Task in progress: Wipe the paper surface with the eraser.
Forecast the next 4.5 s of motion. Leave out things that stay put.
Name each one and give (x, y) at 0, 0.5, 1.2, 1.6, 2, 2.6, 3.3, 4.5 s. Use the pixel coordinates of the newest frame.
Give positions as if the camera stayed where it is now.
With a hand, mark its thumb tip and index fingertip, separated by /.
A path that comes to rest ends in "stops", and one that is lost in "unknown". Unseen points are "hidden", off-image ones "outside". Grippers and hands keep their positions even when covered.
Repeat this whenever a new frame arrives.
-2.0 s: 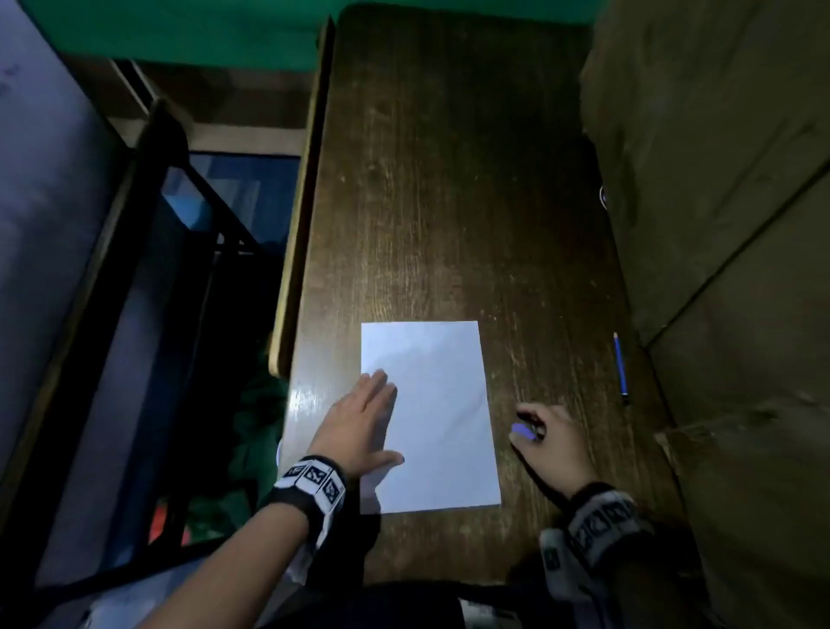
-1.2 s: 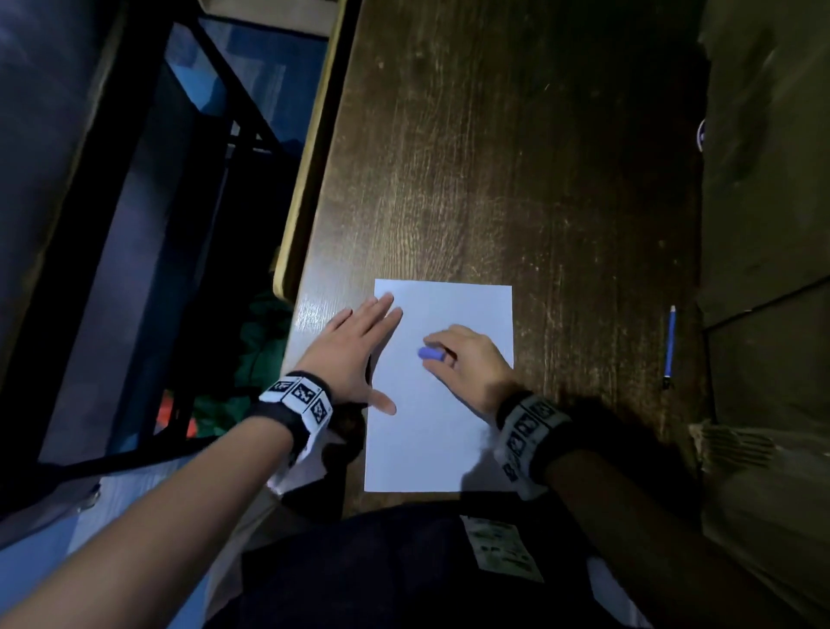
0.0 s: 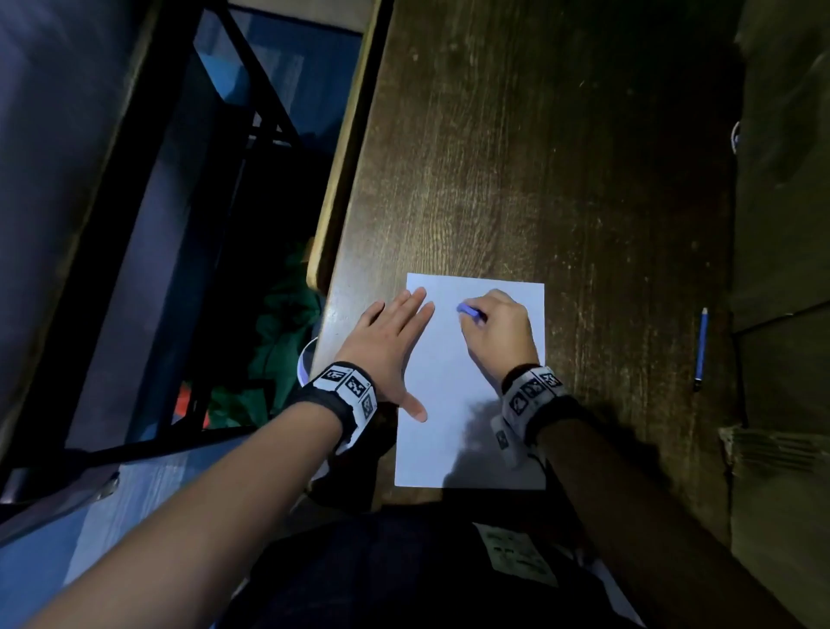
small purple eraser: (469, 311) (441, 369) (448, 340) (426, 377) (423, 396) (458, 318) (461, 317) (436, 375)
right hand: (466, 312)/(462, 313) (438, 368)/(437, 371) (443, 340)/(447, 348) (423, 384)/(427, 394) (422, 397)/(425, 406) (454, 319)/(452, 319) (457, 317)/(457, 317) (434, 374)/(438, 384)

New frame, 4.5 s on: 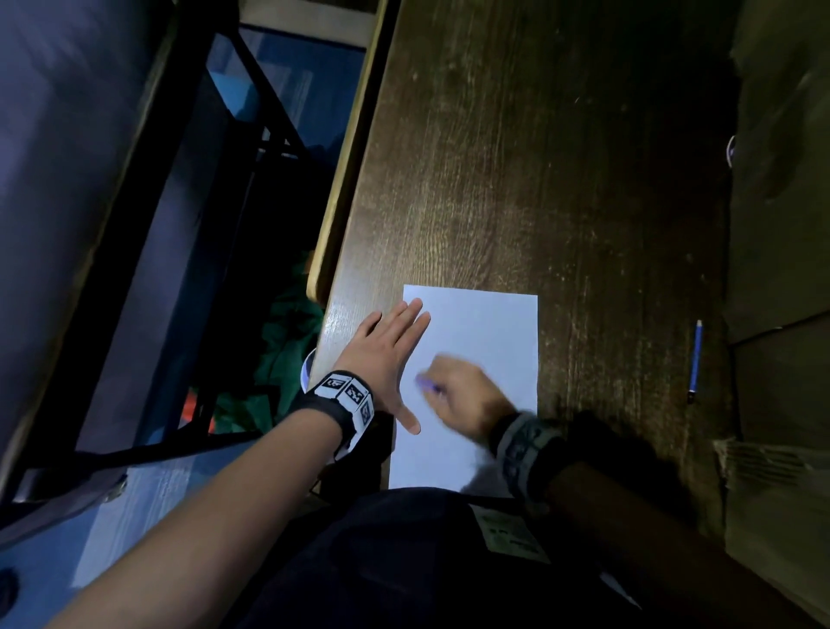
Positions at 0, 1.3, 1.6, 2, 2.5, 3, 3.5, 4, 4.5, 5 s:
small purple eraser: (428, 385) (475, 328) (470, 333) (463, 319) (417, 369) (433, 360) (457, 326) (410, 399) (461, 324) (453, 350)
right hand: (426, 385)/(430, 394) (473, 331)/(468, 331) (465, 333)/(463, 338) (459, 317)/(458, 320) (413, 372)/(416, 379) (427, 363)/(429, 370) (451, 326)/(449, 328) (410, 400)/(415, 407) (456, 322)/(454, 329) (450, 349)/(449, 355)

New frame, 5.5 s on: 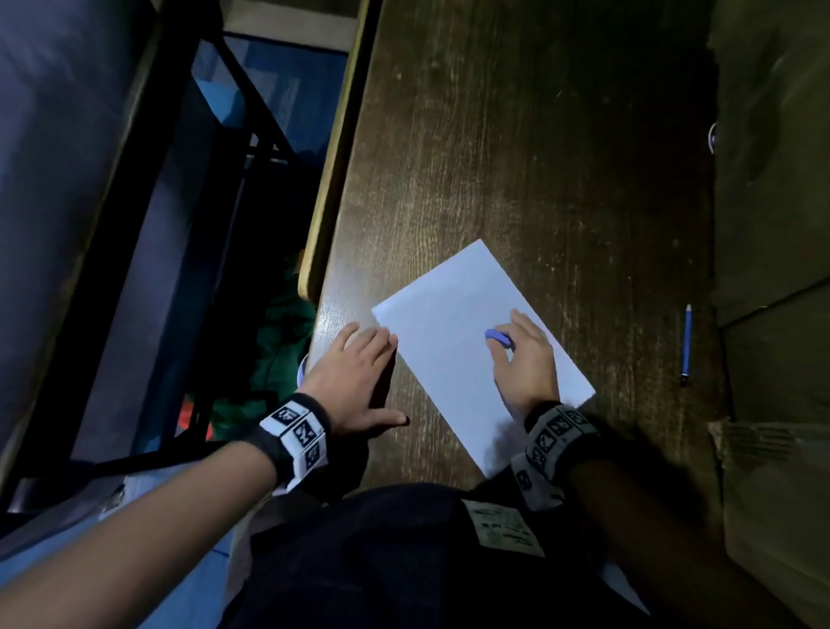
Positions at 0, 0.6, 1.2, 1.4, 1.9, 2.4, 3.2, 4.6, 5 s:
white sheet of paper: (482, 357) (454, 372) stops
small purple eraser: (498, 337) (428, 352) (420, 334) (406, 368) (420, 336) (404, 386) (432, 344) (428, 324) (433, 321)
left hand: (412, 415)/(391, 334) (398, 421)/(398, 314) (399, 425)/(398, 313) (399, 427)/(398, 314) (399, 425)/(399, 312) (399, 427)/(398, 314) (397, 427)/(408, 316) (398, 428)/(399, 309) (400, 427)/(399, 308)
right hand: (497, 342)/(492, 339) (425, 351)/(418, 343) (416, 334)/(413, 333) (402, 371)/(401, 375) (416, 335)/(413, 336) (400, 391)/(401, 396) (427, 346)/(424, 348) (425, 324)/(425, 334) (430, 321)/(427, 325)

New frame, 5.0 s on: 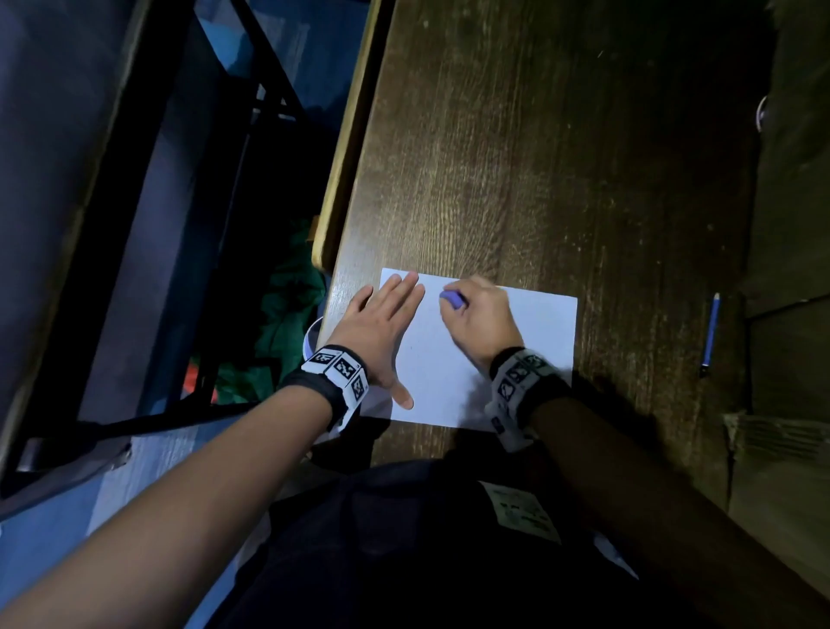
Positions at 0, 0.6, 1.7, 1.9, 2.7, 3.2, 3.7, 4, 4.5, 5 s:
white sheet of paper: (471, 350) (471, 350) (471, 350) (471, 350) (471, 350) (471, 350) (483, 347) (483, 340) (466, 324) (466, 324)
small purple eraser: (453, 298) (430, 324) (436, 307) (407, 365) (421, 354) (457, 300) (506, 338) (488, 316) (431, 341) (422, 351)
left hand: (413, 405)/(417, 283) (413, 406)/(416, 285) (413, 406)/(417, 284) (413, 406)/(416, 283) (413, 408)/(417, 285) (413, 406)/(417, 284) (424, 393)/(416, 294) (402, 424)/(403, 382) (412, 393)/(415, 277) (413, 393)/(416, 274)
right hand: (449, 298)/(446, 302) (427, 329)/(428, 338) (430, 307)/(429, 313) (403, 369)/(402, 370) (416, 357)/(415, 359) (453, 299)/(449, 299) (502, 343)/(501, 337) (484, 323)/(479, 319) (427, 340)/(423, 339) (419, 355)/(421, 355)

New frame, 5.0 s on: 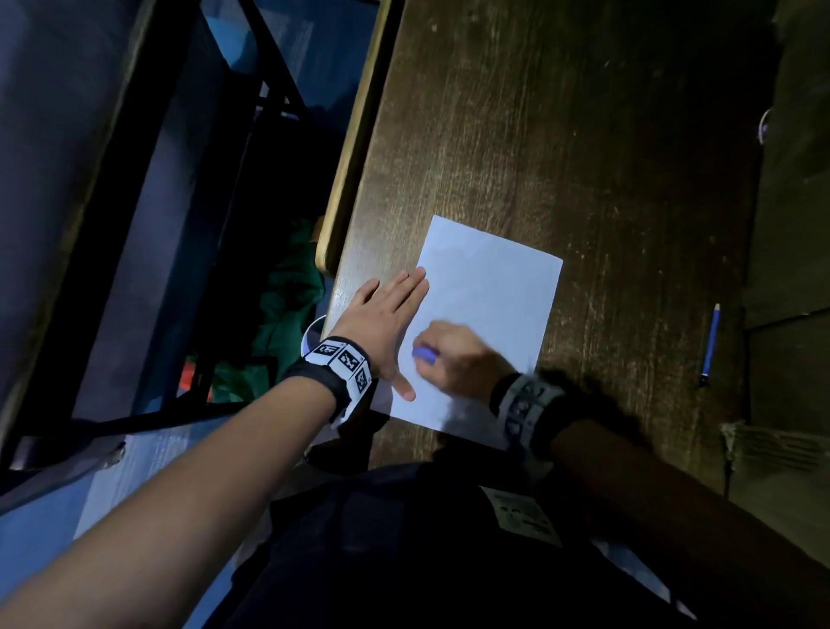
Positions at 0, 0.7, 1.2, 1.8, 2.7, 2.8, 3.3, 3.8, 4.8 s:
white sheet of paper: (468, 329) (468, 329) (468, 329) (468, 329) (468, 329) (468, 329) (468, 329) (469, 331) (413, 333)
small purple eraser: (424, 354) (415, 359) (441, 309) (420, 354) (458, 309) (482, 285) (431, 341) (498, 322) (463, 383)
left hand: (414, 397)/(420, 277) (415, 400)/(423, 276) (415, 403)/(423, 278) (415, 400)/(422, 276) (415, 401)/(423, 277) (415, 400)/(424, 277) (415, 398)/(424, 276) (423, 410)/(408, 323) (450, 402)/(460, 301)
right hand: (422, 358)/(423, 359) (414, 364)/(418, 369) (436, 311)/(438, 319) (417, 358)/(418, 360) (450, 308)/(448, 310) (478, 284)/(474, 283) (428, 342)/(427, 343) (500, 328)/(492, 327) (460, 385)/(460, 383)

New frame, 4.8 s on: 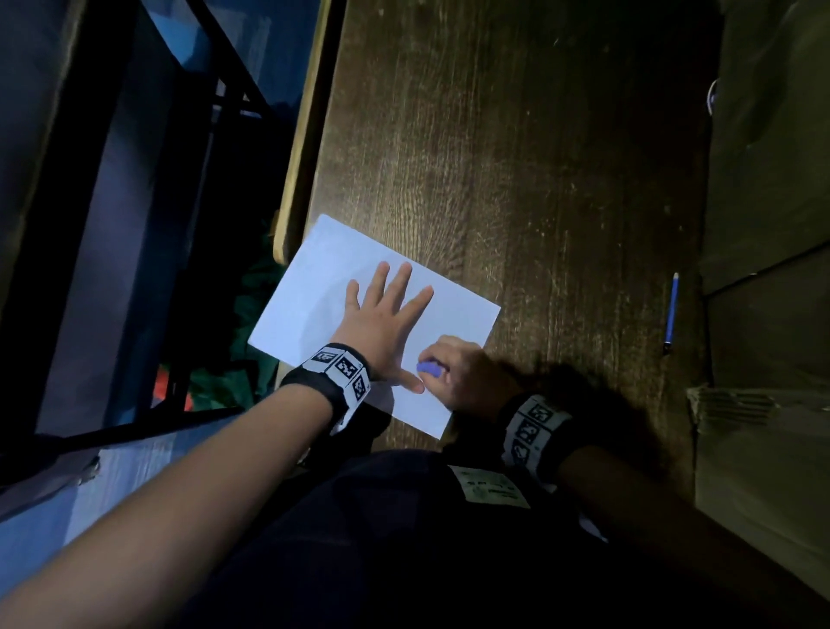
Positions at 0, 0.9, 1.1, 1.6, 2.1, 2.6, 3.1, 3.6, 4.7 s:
small purple eraser: (431, 368) (446, 301) (418, 361) (444, 303) (423, 340) (441, 306) (426, 326) (452, 327) (454, 340)
left hand: (421, 389)/(424, 287) (421, 392)/(424, 284) (422, 390)/(425, 284) (425, 386)/(426, 279) (423, 383)/(424, 279) (425, 389)/(425, 281) (425, 387)/(424, 278) (425, 390)/(424, 282) (438, 361)/(436, 284)
right hand: (427, 370)/(428, 368) (438, 301)/(437, 297) (411, 365)/(413, 362) (437, 303)/(434, 301) (415, 344)/(416, 339) (432, 309)/(431, 307) (419, 329)/(421, 325) (443, 332)/(443, 327) (449, 346)/(452, 340)

